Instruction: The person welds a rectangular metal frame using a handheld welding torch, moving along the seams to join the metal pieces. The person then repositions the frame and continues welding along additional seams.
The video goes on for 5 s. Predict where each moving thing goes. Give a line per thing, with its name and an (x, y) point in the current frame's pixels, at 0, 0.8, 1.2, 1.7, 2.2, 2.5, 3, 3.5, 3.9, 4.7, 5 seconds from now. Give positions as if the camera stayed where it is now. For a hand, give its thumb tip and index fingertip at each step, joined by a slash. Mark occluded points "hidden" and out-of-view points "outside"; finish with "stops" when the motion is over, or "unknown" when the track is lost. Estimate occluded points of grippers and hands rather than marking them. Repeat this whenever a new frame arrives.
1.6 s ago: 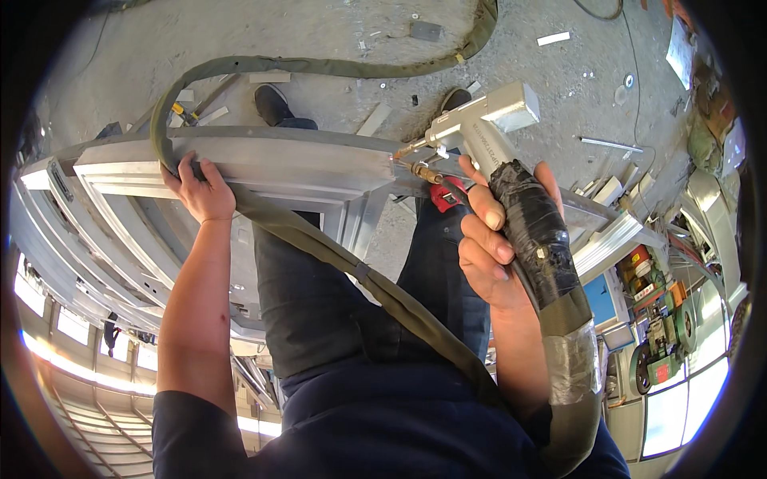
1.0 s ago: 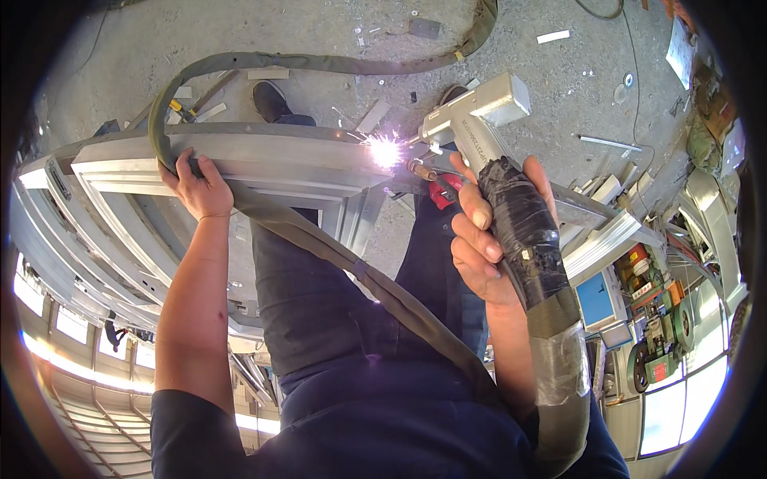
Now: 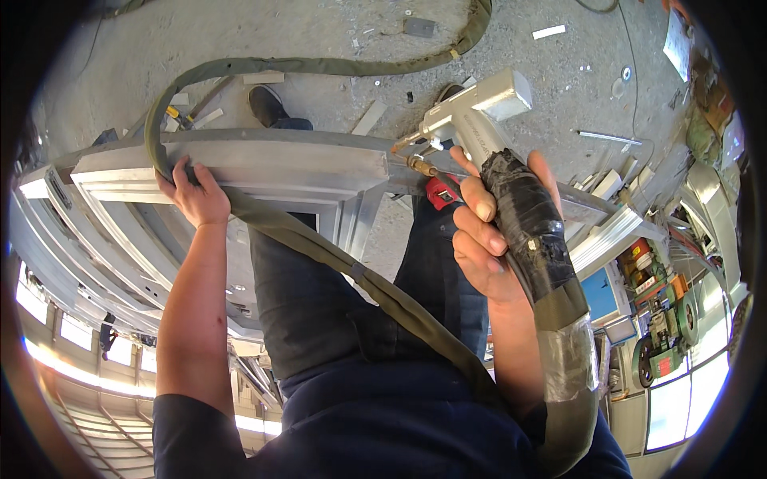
handheld welding torch with taped grip: (490, 156) (490, 157) (493, 165) (498, 174) (509, 189) (522, 195) (517, 198) (511, 196) (510, 194) (514, 201) (518, 209)
olive-green sleeved welding cable: (192, 176) (190, 178) (190, 178) (190, 174) (189, 172) (183, 172) (173, 175) (164, 173) stops
left hand: (199, 162)/(184, 153) (196, 165)/(184, 156) (196, 163)/(183, 155) (197, 162)/(183, 153) (194, 158)/(182, 151) (190, 160)/(177, 153) (177, 159)/(160, 150) stops
right hand: (539, 158)/(449, 147) (532, 161)/(454, 148) (537, 170)/(457, 161) (544, 182)/(462, 171) (550, 196)/(476, 186) (556, 205)/(494, 184) (539, 208)/(510, 187) (526, 207)/(510, 189) (523, 206)/(510, 188) (529, 213)/(509, 195) (537, 222)/(501, 199)

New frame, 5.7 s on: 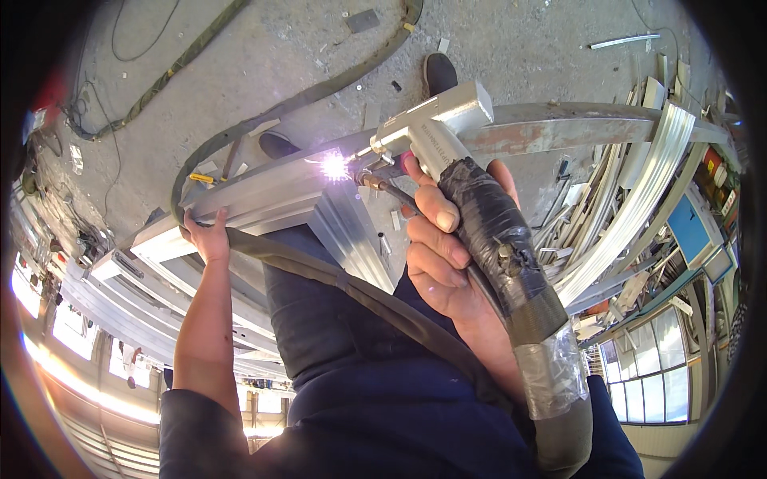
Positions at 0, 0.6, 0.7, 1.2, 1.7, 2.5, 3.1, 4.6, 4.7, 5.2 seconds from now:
handheld welding torch with taped grip: (448, 159) (459, 147) (458, 148) (456, 148) (455, 150) (460, 162) (470, 156) (290, 116) (289, 117) (297, 118)
left hand: (219, 209)/(184, 210) (230, 216)/(181, 211) (228, 216)/(179, 211) (226, 221)/(177, 209) (226, 220)/(176, 209) (226, 218)/(176, 208) (230, 217)/(178, 209) (216, 211)/(199, 210) stops
right hand: (501, 164)/(405, 156) (501, 153)/(435, 140) (499, 154)/(436, 140) (494, 153)/(425, 141) (489, 156)/(422, 144) (497, 171)/(427, 158) (516, 165)/(430, 151) (322, 79)/(268, 137) (321, 80)/(267, 138) (328, 83)/(275, 144)

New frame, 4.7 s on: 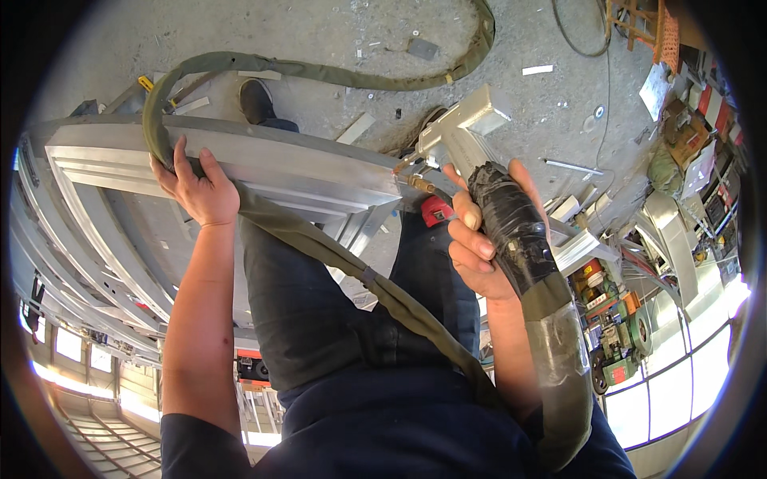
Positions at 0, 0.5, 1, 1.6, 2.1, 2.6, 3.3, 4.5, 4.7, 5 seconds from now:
handheld welding torch with taped grip: (481, 166) (481, 171) (488, 178) (494, 189) (508, 192) (500, 179) (499, 179) (520, 200) (519, 195) (511, 191)
right hand: (517, 166)/(455, 166) (518, 171)/(445, 169) (522, 177)/(461, 180) (527, 189)/(474, 195) (547, 194)/(488, 196) (536, 184)/(469, 173) (531, 185)/(473, 175) (553, 210)/(487, 192) (552, 204)/(490, 187) (535, 200)/(502, 186)

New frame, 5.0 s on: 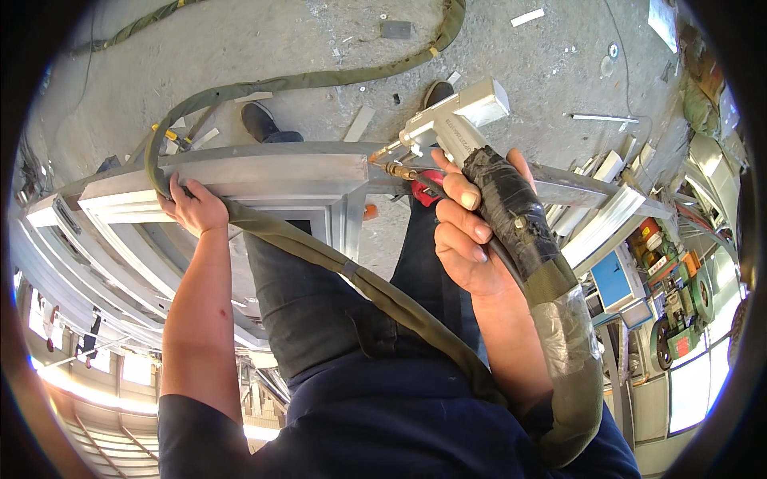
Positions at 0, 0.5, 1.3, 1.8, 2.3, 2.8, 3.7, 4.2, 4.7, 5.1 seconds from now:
handheld welding torch with taped grip: (470, 152) (464, 148) (464, 160) (471, 172) (488, 171) (488, 171) (492, 180) (497, 194) (541, 182) (549, 231)
olive-green sleeved welding cable: (188, 192) (186, 193) (189, 190) (189, 188) (184, 190) (175, 191) (176, 190) (179, 187) (182, 186) (194, 164)
left hand: (189, 179)/(173, 172) (188, 180)/(172, 173) (190, 178)/(174, 170) (191, 175)/(173, 168) (186, 177)/(169, 172) (179, 179)/(165, 175) (180, 177)/(164, 173) (182, 176)/(167, 170) (184, 174)/(169, 168) (210, 154)/(197, 152)
right hand: (514, 157)/(447, 149) (508, 152)/(427, 147) (512, 164)/(426, 162) (523, 175)/(430, 173) (530, 176)/(451, 163) (519, 179)/(479, 165) (526, 190)/(461, 174) (539, 202)/(463, 185) (579, 199)/(505, 177) (594, 250)/(507, 223)

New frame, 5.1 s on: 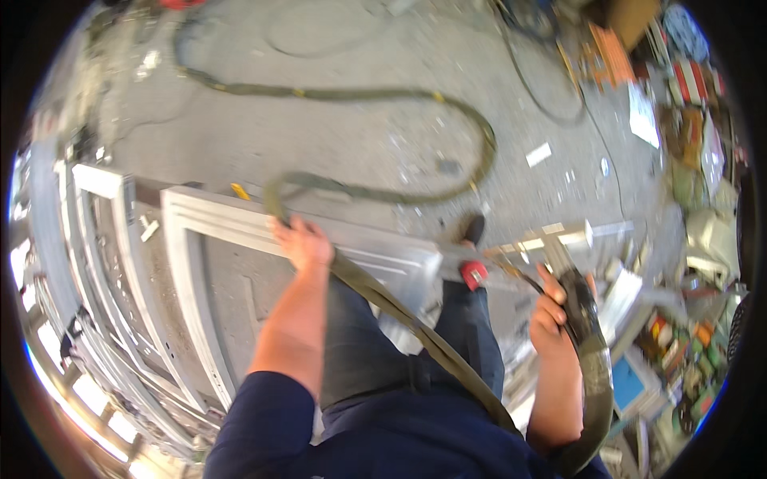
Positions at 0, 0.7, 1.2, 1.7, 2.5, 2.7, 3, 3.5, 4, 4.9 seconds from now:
handheld welding torch with taped grip: (563, 266) (556, 240) (238, 426) (240, 372) (346, 471) (360, 465) (365, 471) (410, 460) (426, 453) outside
olive-green sleeved welding cable: (291, 224) (351, 334) (332, 448) (310, 369) (494, 351) (496, 348) (454, 375) (405, 396) (422, 392) (409, 274)
left hand: (308, 221)/(296, 216) (328, 326)/(322, 304) outside/(379, 472) (303, 392)/(311, 398) (375, 459)/(380, 465) (394, 455)/(399, 459) (398, 463)/(403, 466) (421, 448)/(428, 449) (434, 442)/(441, 443) outside
right hand: (590, 274)/(541, 263) (604, 233)/(502, 242) (227, 421)/(243, 390) (441, 292)/(461, 254) (549, 257)/(539, 255) (534, 272)/(523, 274) (516, 274)/(514, 269) (492, 269)/(496, 255) (525, 263)/(529, 237) (462, 277)/(462, 240)

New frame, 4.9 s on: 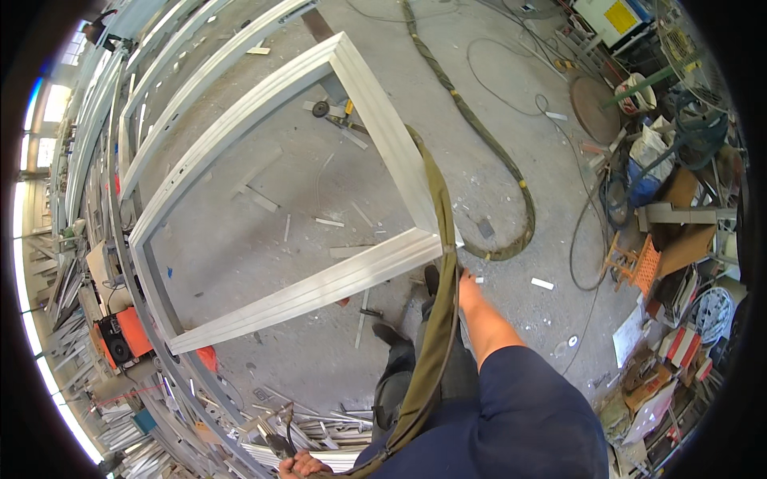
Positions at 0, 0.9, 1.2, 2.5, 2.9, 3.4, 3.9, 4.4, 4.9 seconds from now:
handheld welding torch with taped grip: (280, 445) (238, 466) hidden (325, 469) outside (231, 467) (178, 446) (167, 440) (146, 403)
olive-green sleeved welding cable: (446, 228) (430, 253) (416, 203) hidden (89, 311) (118, 286) (132, 260) (143, 275) (148, 337)
red tape measure: hidden (407, 282) (428, 221) hidden (82, 330) (108, 303) (122, 271) (136, 288) (146, 352)
thin dark metal rod: hidden (380, 268) (372, 200) hidden (101, 318) (117, 303) (132, 290) (147, 278) hidden
left hand: (289, 460)/(294, 465) (250, 475)/(258, 478) outside (330, 476)/(333, 477) outside (228, 468)/(232, 470) (178, 447)/(179, 449) (166, 442)/(167, 443) (145, 403)/(147, 406)
right hand: (445, 294)/(467, 268) (438, 258)/(409, 243) (441, 202)/(414, 186) unknown

